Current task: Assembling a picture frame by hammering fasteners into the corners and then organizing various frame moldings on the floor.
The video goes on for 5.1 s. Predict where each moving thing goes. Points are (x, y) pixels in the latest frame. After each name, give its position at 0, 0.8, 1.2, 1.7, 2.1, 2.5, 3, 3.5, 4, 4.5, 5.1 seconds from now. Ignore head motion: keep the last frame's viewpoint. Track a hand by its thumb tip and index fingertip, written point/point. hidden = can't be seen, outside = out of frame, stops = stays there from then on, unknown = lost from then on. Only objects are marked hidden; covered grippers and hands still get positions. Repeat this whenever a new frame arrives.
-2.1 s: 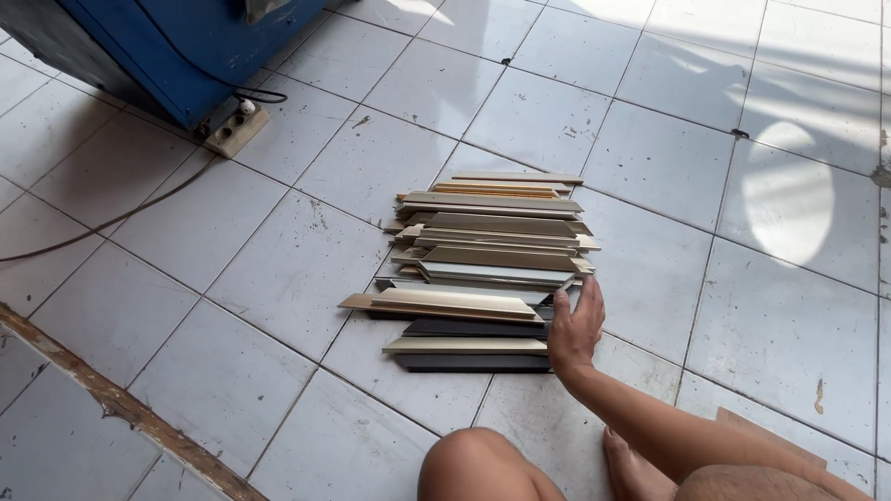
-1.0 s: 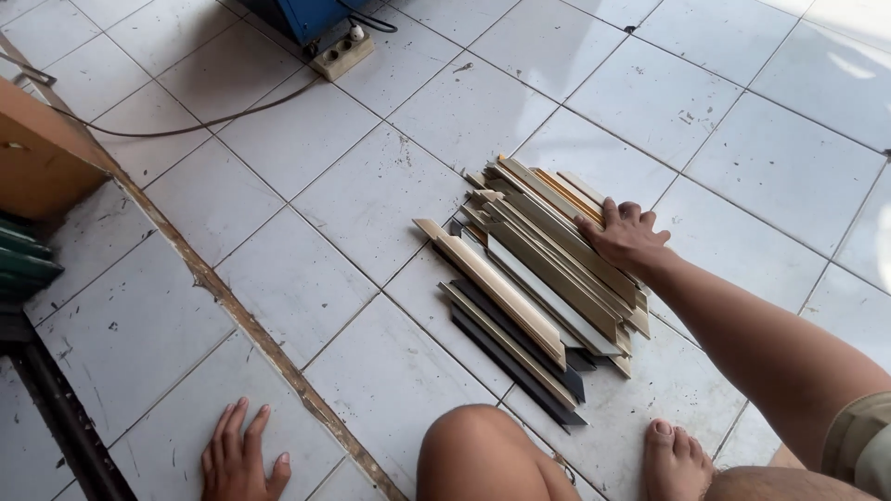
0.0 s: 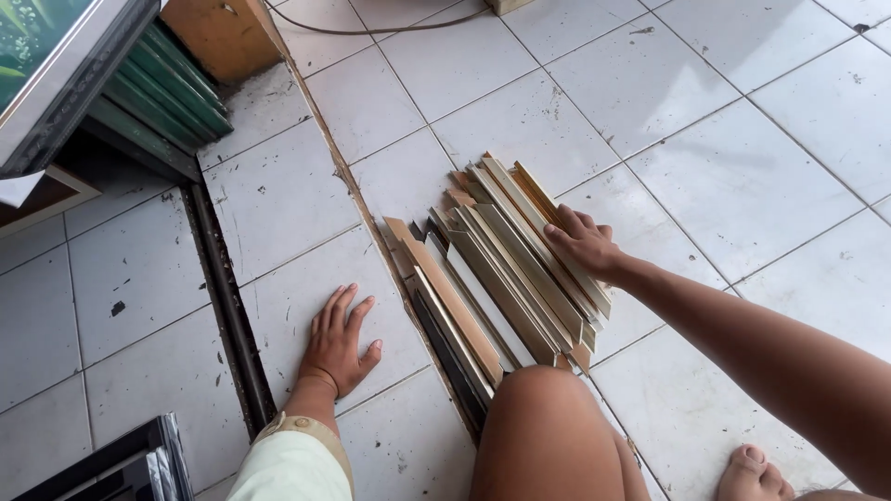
cream molding strip with tan back: hidden hidden hidden hidden (528, 268) (523, 258) (542, 321) (500, 321) (492, 323) (509, 319) (580, 304)
cream and gold molding strip: (445, 299) (436, 308) (436, 308) (436, 308) (436, 308) (436, 308) (436, 308) (435, 331) (439, 343) (446, 347) (430, 354)
left hand: (378, 344)/(372, 300) (378, 343)/(373, 300) (395, 309)/(374, 291) (466, 390)/(453, 355) (487, 406)/(463, 354) (487, 402)/(461, 350) (501, 410)/(467, 352) (487, 403)/(465, 364) (472, 399)/(445, 341) (454, 375)/(434, 346) (450, 351)/(428, 332)
right hand: (539, 222)/(559, 210) (495, 343)/(514, 288) (502, 399)/(513, 361) (504, 389)/(506, 362) (550, 331)/(572, 307) (550, 310)/(537, 321) (576, 361)/(553, 373) (531, 362)/(531, 360) (521, 371)/(528, 358) (533, 368)/(544, 353) (562, 357)/(575, 346)

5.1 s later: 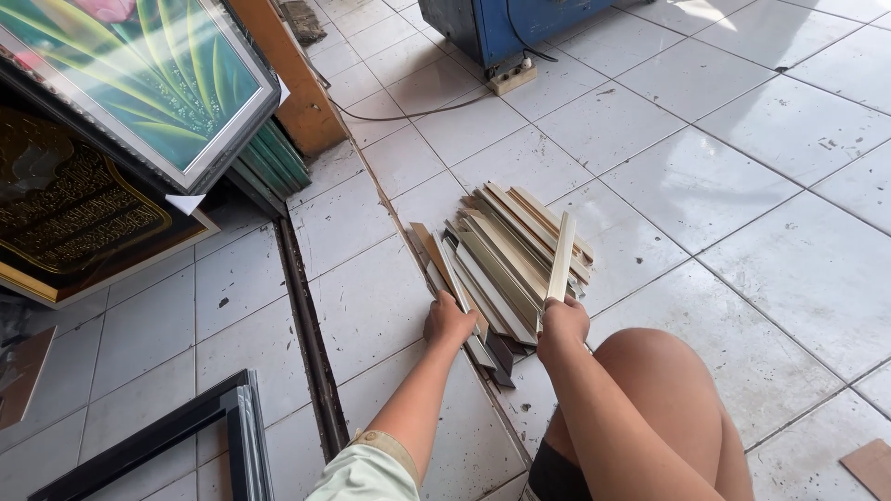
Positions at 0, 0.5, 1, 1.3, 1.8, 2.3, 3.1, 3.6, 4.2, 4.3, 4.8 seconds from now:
cream molding strip with tan back: (561, 264) (599, 257) (533, 263) (486, 276) (486, 279) (488, 279) (491, 269) (491, 272) (500, 271) stops
gray-white molding strip: hidden (491, 265) (489, 270) (466, 280) (469, 290) (450, 289) (438, 295) (455, 280) (459, 277) (460, 279) (464, 285)
left hand: (469, 312)/(453, 303) (533, 291)/(506, 274) (500, 297)/(495, 290) (478, 299)/(474, 291) (482, 297)/(474, 297) (456, 297)/(449, 293) (453, 311)/(440, 307) (466, 298)/(451, 291) (469, 289)/(454, 283) (466, 291)/(449, 288) (491, 310)/(456, 296)
right hand: (551, 301)/(563, 300) (576, 300)/(590, 297) (526, 304)/(543, 296) (505, 319)/(512, 303) (510, 318)/(514, 304) (530, 323)/(527, 319) (517, 317)/(527, 320) (519, 314)/(524, 321) (511, 314)/(513, 323) stops

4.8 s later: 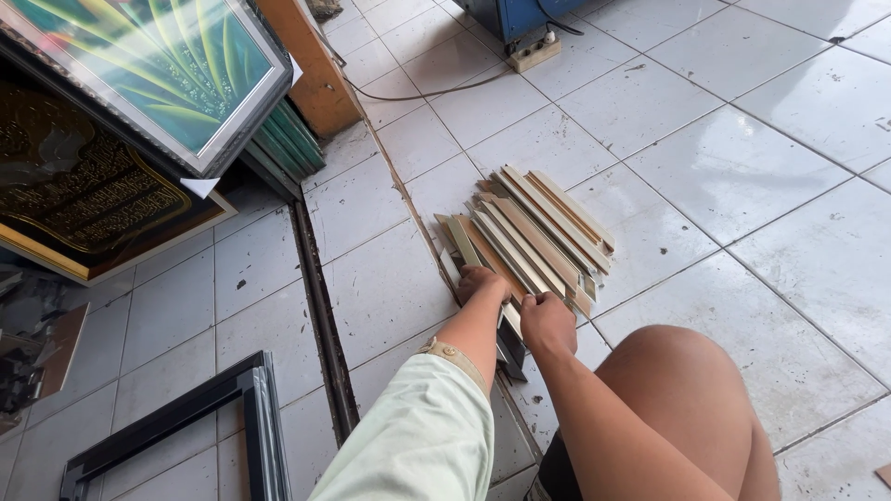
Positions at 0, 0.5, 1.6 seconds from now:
gray-white molding strip: (479, 270) (464, 270) (611, 252)
left hand: (506, 297)/(470, 281) (480, 281)/(473, 287) (473, 277)/(472, 273)
right hand: (530, 301)/(530, 308) (519, 304)/(524, 313) (568, 297)/(572, 307)

